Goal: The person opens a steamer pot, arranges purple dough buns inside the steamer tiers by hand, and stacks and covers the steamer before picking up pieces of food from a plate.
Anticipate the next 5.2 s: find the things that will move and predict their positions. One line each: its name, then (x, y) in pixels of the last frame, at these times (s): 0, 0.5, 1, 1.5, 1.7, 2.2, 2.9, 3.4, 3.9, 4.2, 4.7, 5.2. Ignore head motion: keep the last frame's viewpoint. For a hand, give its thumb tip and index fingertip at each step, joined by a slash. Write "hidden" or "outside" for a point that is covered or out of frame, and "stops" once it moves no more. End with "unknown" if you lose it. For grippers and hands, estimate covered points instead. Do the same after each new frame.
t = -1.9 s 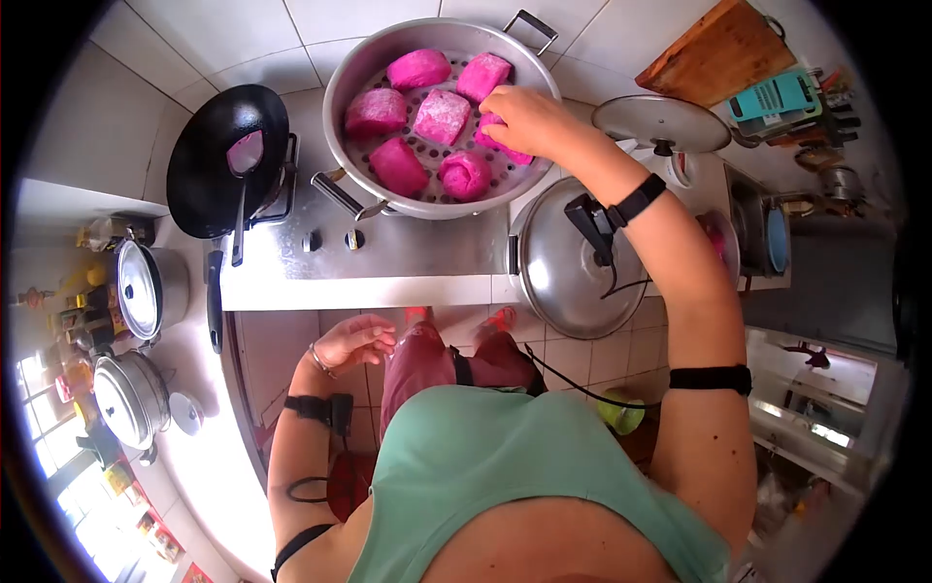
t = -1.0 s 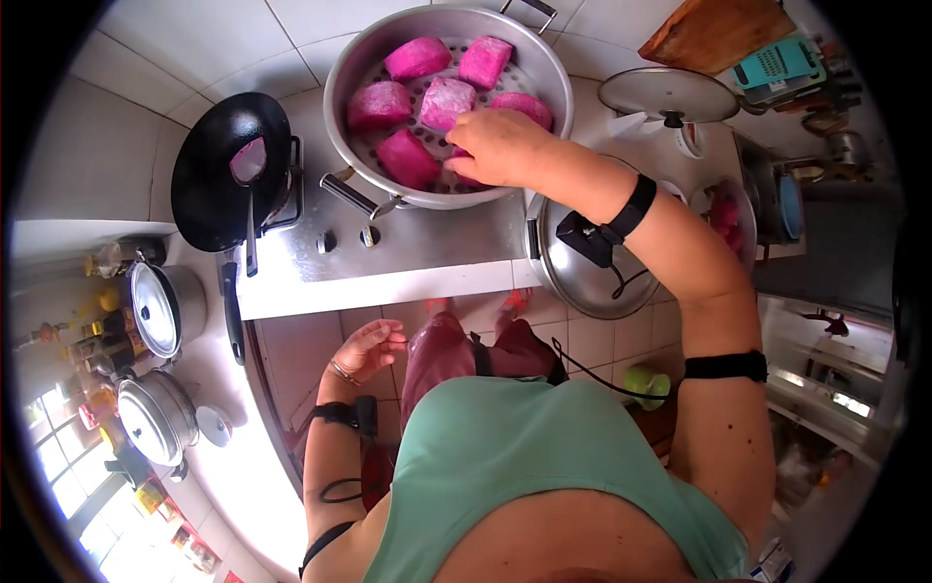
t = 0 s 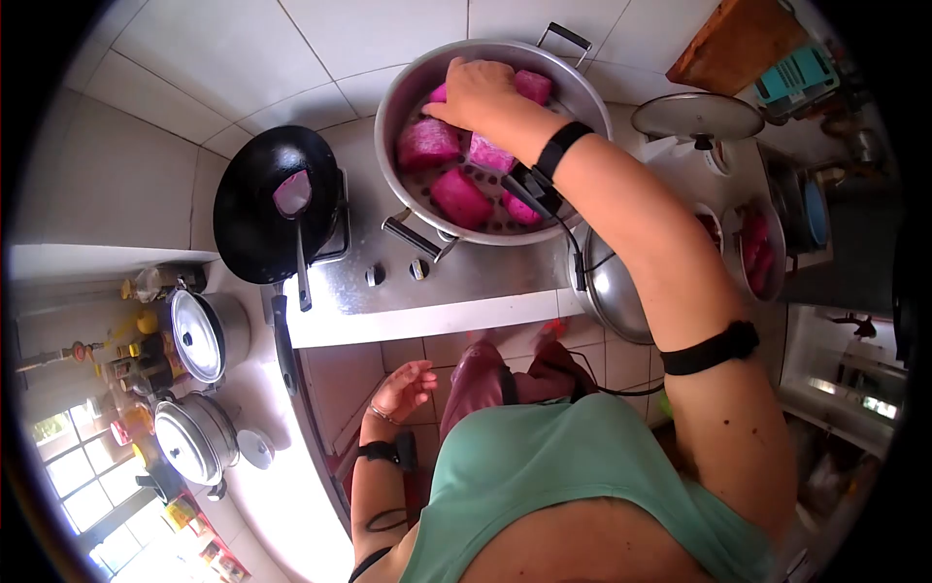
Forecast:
steamer tier with brown handles: (757, 248) (757, 248) (757, 248) (757, 248) (757, 248) (757, 248) (766, 252) (780, 264) (800, 257) (763, 217) (563, 122) (510, 121)
left hand: (415, 368)/(429, 366) (406, 369)/(420, 368) (416, 358)/(429, 358) (434, 355)/(446, 355) (473, 337)/(484, 335) (698, 293)/(685, 296) (757, 222)/(753, 226) (767, 223)/(766, 226) (798, 197)/(784, 198) (761, 119)/(746, 137) (351, 76)/(365, 105) (332, 112)/(340, 136)
right hand: (434, 106)/(465, 76) (449, 90)/(472, 67) (531, 115)/(503, 97) (559, 121)/(551, 112) (591, 124)/(593, 121) (797, 269)/(792, 272) (795, 274)/(790, 274) (809, 293)/(808, 290) (848, 287)/(841, 281) (843, 233)/(833, 225) (730, 91)/(713, 91) (656, 59)/(644, 64)

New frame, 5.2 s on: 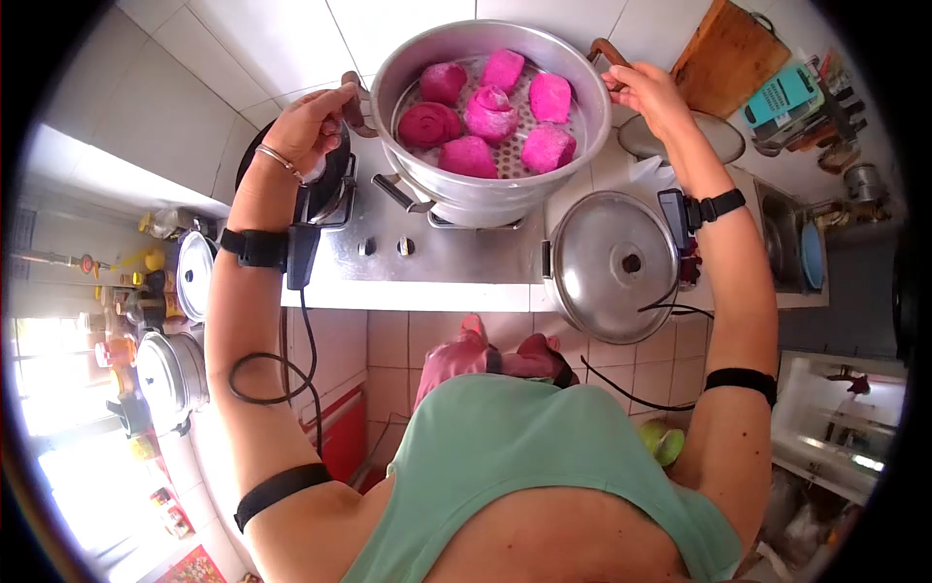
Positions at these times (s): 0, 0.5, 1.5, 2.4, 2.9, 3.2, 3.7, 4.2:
steamer tier with brown handles: (489, 114) (485, 115) (480, 112) (469, 155) stops
domed metal lid with black knob: (617, 265) (617, 265) (617, 265) (616, 266) (736, 270) (749, 321) (734, 358) (738, 357)
left hand: (348, 84)/(351, 102) (349, 83)/(350, 107) (345, 82)/(362, 88) (436, 303)/(432, 314) (535, 296)/(532, 301) (599, 273)/(596, 269) (602, 244)/(599, 219) (623, 239)/(620, 223)
right hand: (614, 65)/(608, 72) (608, 72)/(601, 75) (605, 78)/(614, 75) (626, 266)/(638, 254) (765, 265)/(765, 261) (769, 319)/(767, 321) (753, 359)/(750, 362) (758, 359)/(757, 358)

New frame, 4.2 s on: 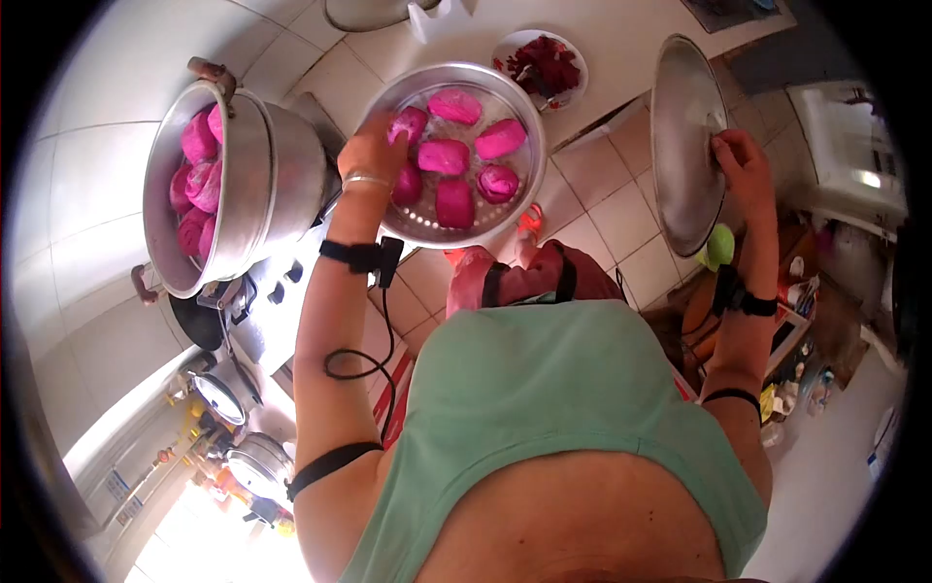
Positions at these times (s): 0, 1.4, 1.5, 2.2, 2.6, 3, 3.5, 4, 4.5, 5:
domed metal lid with black knob: (690, 146) (199, 170) (198, 174) (191, 200) stops
left hand: (404, 135)/(393, 121) (338, 310)/(339, 303) unknown
right hand: (717, 141)/(719, 136) (142, 208)/(150, 181) unknown

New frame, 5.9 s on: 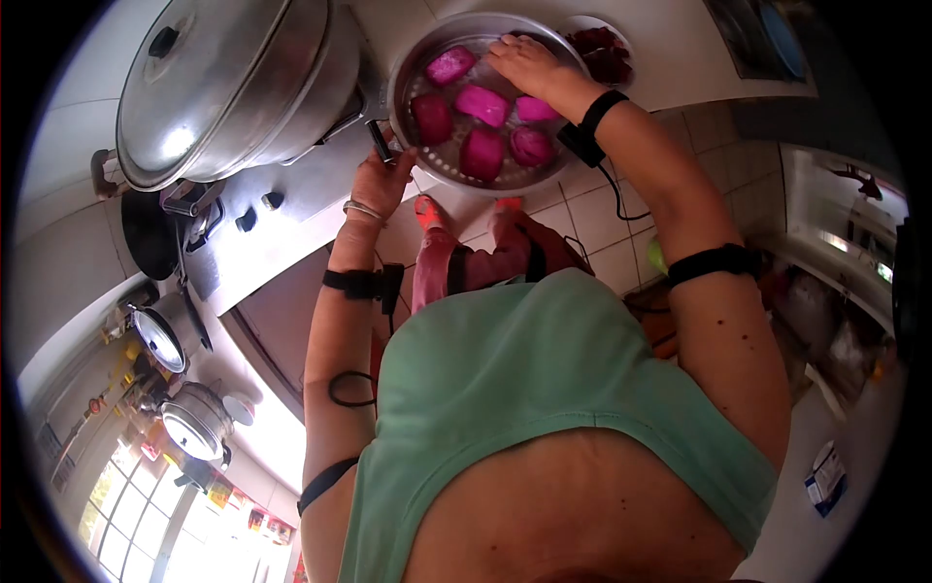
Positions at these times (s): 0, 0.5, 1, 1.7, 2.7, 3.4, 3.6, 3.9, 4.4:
domed metal lid with black knob: (200, 70) (200, 70) (200, 70) (200, 70) (200, 70) (200, 70) (188, 57) (185, 54) outside
left hand: (415, 153)/(396, 132) (415, 153)/(395, 132) (415, 152)/(393, 134) (415, 151)/(395, 133) (414, 152)/(393, 135) (376, 193)/(366, 174) (363, 209)/(355, 190) (345, 223)/(341, 204) (354, 200)/(361, 188)
right hand: (505, 66)/(490, 53) (485, 160)/(488, 136) (471, 157)/(482, 132) (529, 105)/(543, 91) (529, 108)/(538, 92) (174, 28)/(187, 9) (136, 71)/(152, 31) (134, 63)/(154, 31) unknown

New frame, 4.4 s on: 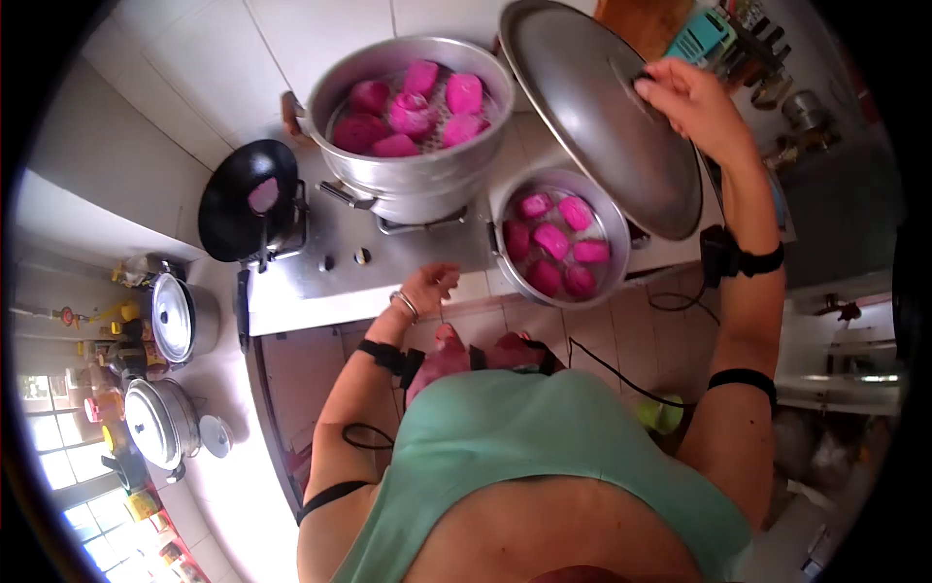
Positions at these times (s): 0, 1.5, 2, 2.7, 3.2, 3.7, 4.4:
steamer tier with black handles: (562, 236) (562, 241) (585, 242) (529, 114) (407, 89) (407, 93) (415, 81)
domed metal lid with black knob: (604, 117) (574, 235) (597, 234) (537, 48) (401, 44) (402, 53) (407, 43)
left hand: (456, 275)/(458, 270) (500, 245)/(494, 255) (520, 228)/(510, 238) outside/(339, 14) (254, 54)/(265, 68) (263, 57)/(270, 74) (372, 292)/(366, 310)
right hand: (639, 91)/(638, 85) (634, 221)/(647, 220) (672, 233)/(672, 240) (694, 45)/(692, 65) (537, 8)/(541, 24) (529, 16)/(533, 33) (678, 191)/(678, 203)

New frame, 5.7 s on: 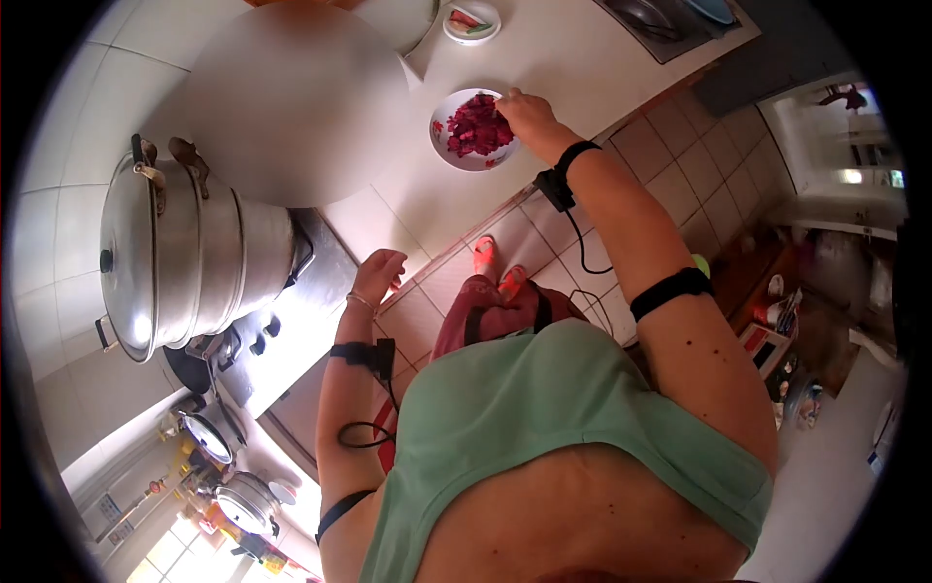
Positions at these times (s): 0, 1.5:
white plate of dragon fruit pieces: (475, 128) (470, 81)
left hand: (401, 256)/(403, 260) (448, 111)/(457, 119)
right hand: (510, 112)/(503, 107) (621, 167)/(611, 176)

